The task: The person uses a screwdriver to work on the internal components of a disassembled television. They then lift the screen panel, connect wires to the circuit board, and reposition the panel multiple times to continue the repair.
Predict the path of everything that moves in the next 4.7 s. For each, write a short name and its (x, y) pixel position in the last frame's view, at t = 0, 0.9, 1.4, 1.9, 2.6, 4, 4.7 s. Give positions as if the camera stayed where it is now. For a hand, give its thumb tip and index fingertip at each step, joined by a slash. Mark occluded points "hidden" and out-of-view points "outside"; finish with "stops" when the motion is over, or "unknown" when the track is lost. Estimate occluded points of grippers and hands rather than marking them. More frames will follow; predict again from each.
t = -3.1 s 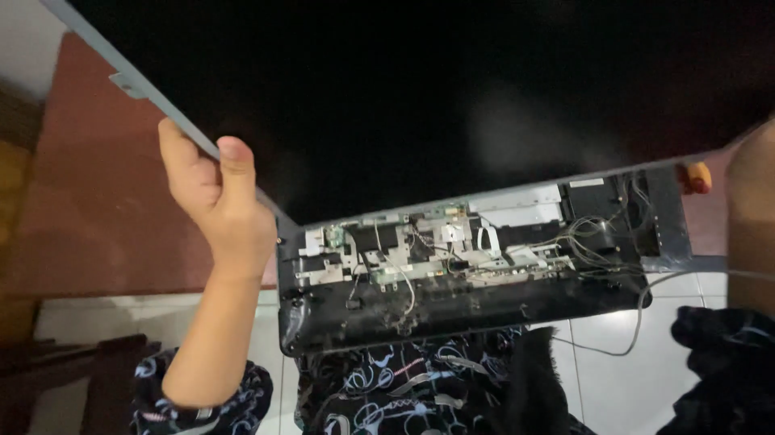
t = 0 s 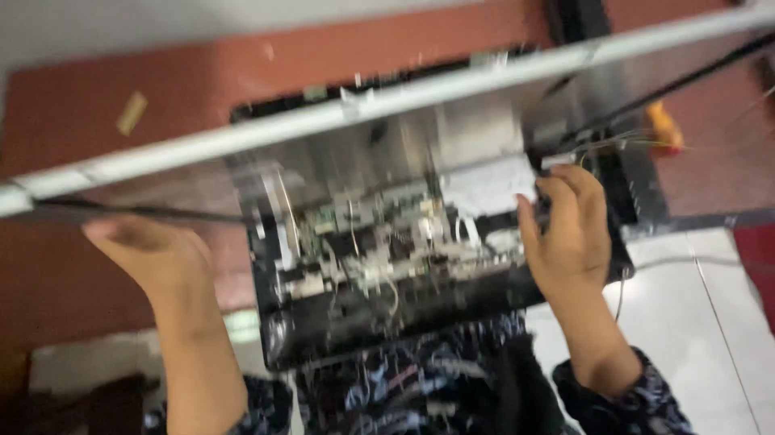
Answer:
LCD screen panel: (387, 151) (384, 133) (350, 142) (319, 143) (331, 172) (300, 190) (305, 184)
thin colored wires with white plug: (605, 145) (598, 158) (582, 211) (544, 210) (527, 265) (531, 268) (541, 267)
left hand: (96, 241)/(105, 229) (94, 203)/(126, 216) (104, 216)/(102, 217) (71, 232)/(76, 187) (106, 244)/(78, 221) (102, 219)/(68, 205) (103, 201)/(70, 188)
right hand: (521, 201)/(536, 192) (560, 193)/(549, 183) (510, 249)/(491, 248) (500, 258)/(475, 246) (450, 307)/(446, 298) (431, 294)/(427, 294) (429, 294)/(428, 291)

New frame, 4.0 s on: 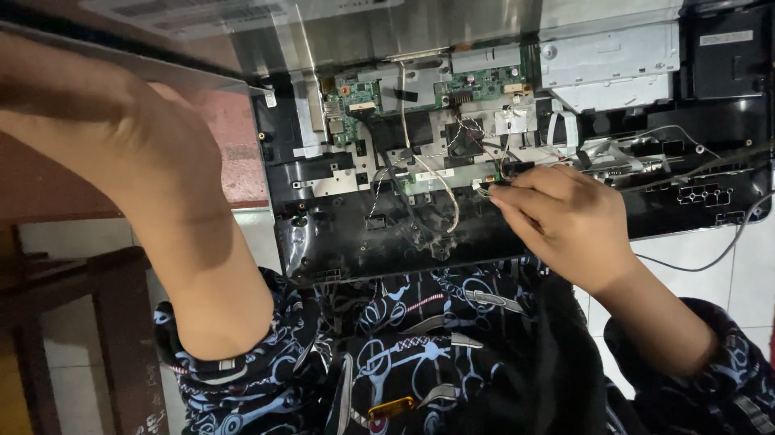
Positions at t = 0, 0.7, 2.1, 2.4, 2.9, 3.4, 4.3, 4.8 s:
LCD screen panel: (351, 30) (363, 19) outside outside (350, 6) (350, 14) (364, 16) (359, 20)
thin colored wires with white plug: (660, 181) (672, 181) (654, 192) (657, 192) (647, 192) (648, 189) (640, 194) (641, 188)
left hand: (53, 40)/outside (44, 4)/outside outside (36, 8)/outside (76, 37)/(47, 0) (83, 42)/(67, 3) (70, 57)/(77, 18) (67, 64)/(84, 29)
right hand: (498, 198)/(494, 198) (497, 197)/(495, 194) (484, 195)/(485, 197) (486, 190)/(487, 199) (492, 182)/(495, 200) (494, 186)/(494, 203) (491, 197)/(491, 202) (508, 210)/(494, 194)

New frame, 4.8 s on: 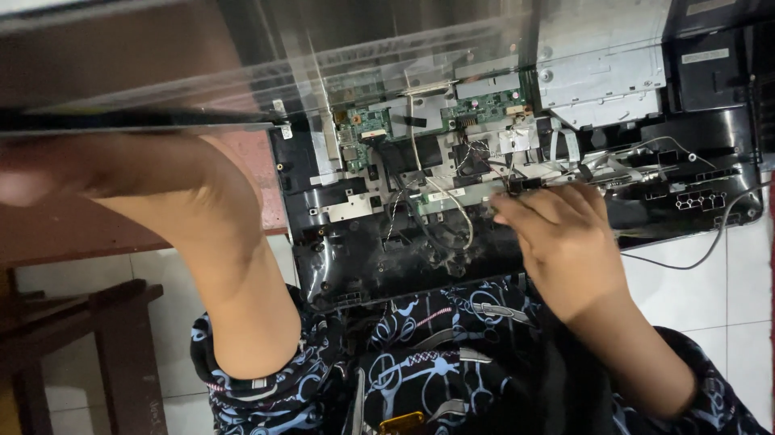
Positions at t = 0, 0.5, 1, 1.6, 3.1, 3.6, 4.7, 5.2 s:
LCD screen panel: (363, 42) (365, 48) (367, 54) (367, 61) (366, 65) (356, 69) (351, 71) (351, 64)
thin colored wires with white plug: (636, 187) (632, 186) (630, 189) (623, 189) (624, 194) (614, 183) (628, 203) (752, 194)
left hand: (86, 96)/(103, 62) (74, 106)/(97, 73) (67, 110)/(96, 81) (79, 122)/(110, 100) (53, 138)/(66, 142) (41, 149)/(42, 163) outside outside
right hand: (509, 216)/(495, 201) (533, 225)/(553, 180) (522, 220)/(516, 209) (504, 213)/(508, 216) (507, 199)/(505, 206) (504, 194)/(501, 206) (490, 226)/(489, 209) (519, 168)/(514, 159)

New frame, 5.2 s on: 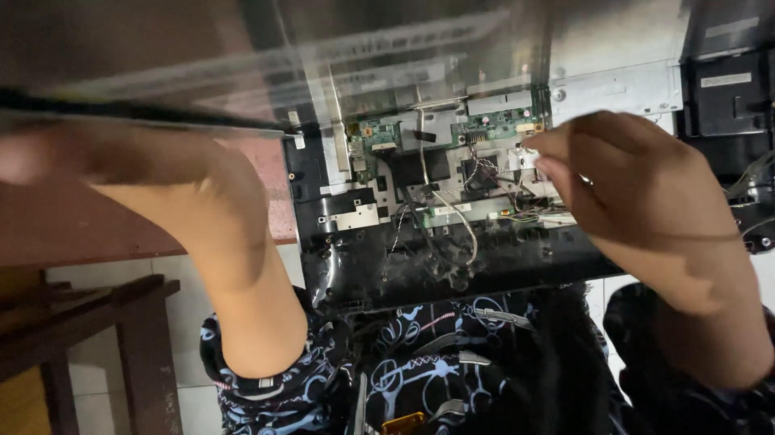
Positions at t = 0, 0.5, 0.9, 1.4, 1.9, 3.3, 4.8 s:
LCD screen panel: (375, 54) (424, 40) (447, 6) outside outside outside hidden
gray display cable with flat connector: (440, 196) (448, 208) (665, 167) (373, 160) (337, 245) (491, 202) (472, 218)
left hand: (37, 155)/(35, 46) (151, 121)/(57, 84) (86, 106)/(72, 74) (260, 82)/(250, 52) (294, 93)/(296, 90) (191, 22)/outside unknown
right hand: (540, 164)/(536, 155) (463, 155)/(438, 152) (661, 157)/(638, 163) (442, 275)/(457, 249) (346, 112)/(326, 65) (433, 87)/(424, 75) (404, 76)/(416, 86)

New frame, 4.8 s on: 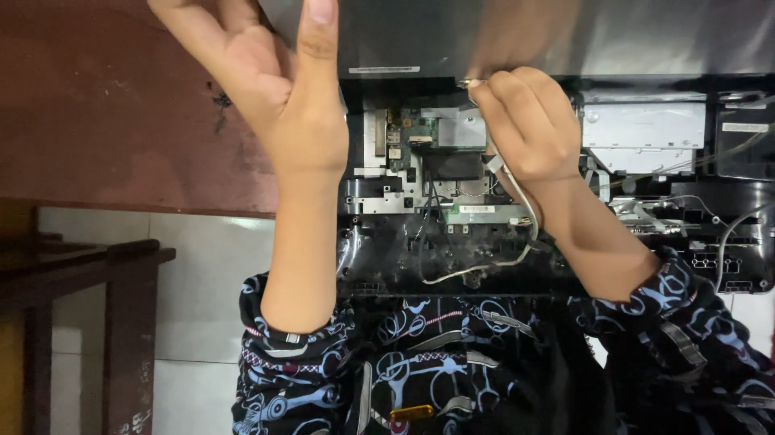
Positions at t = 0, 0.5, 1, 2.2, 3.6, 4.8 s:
LCD screen panel: hidden (522, 33) (521, 25) outside outside (509, 1)
right hand: (477, 80)/(484, 91) (488, 89)/(478, 88) (478, 87)/(468, 86) (490, 112)/(475, 84) (479, 95)/(484, 91) (486, 120)/(481, 102)

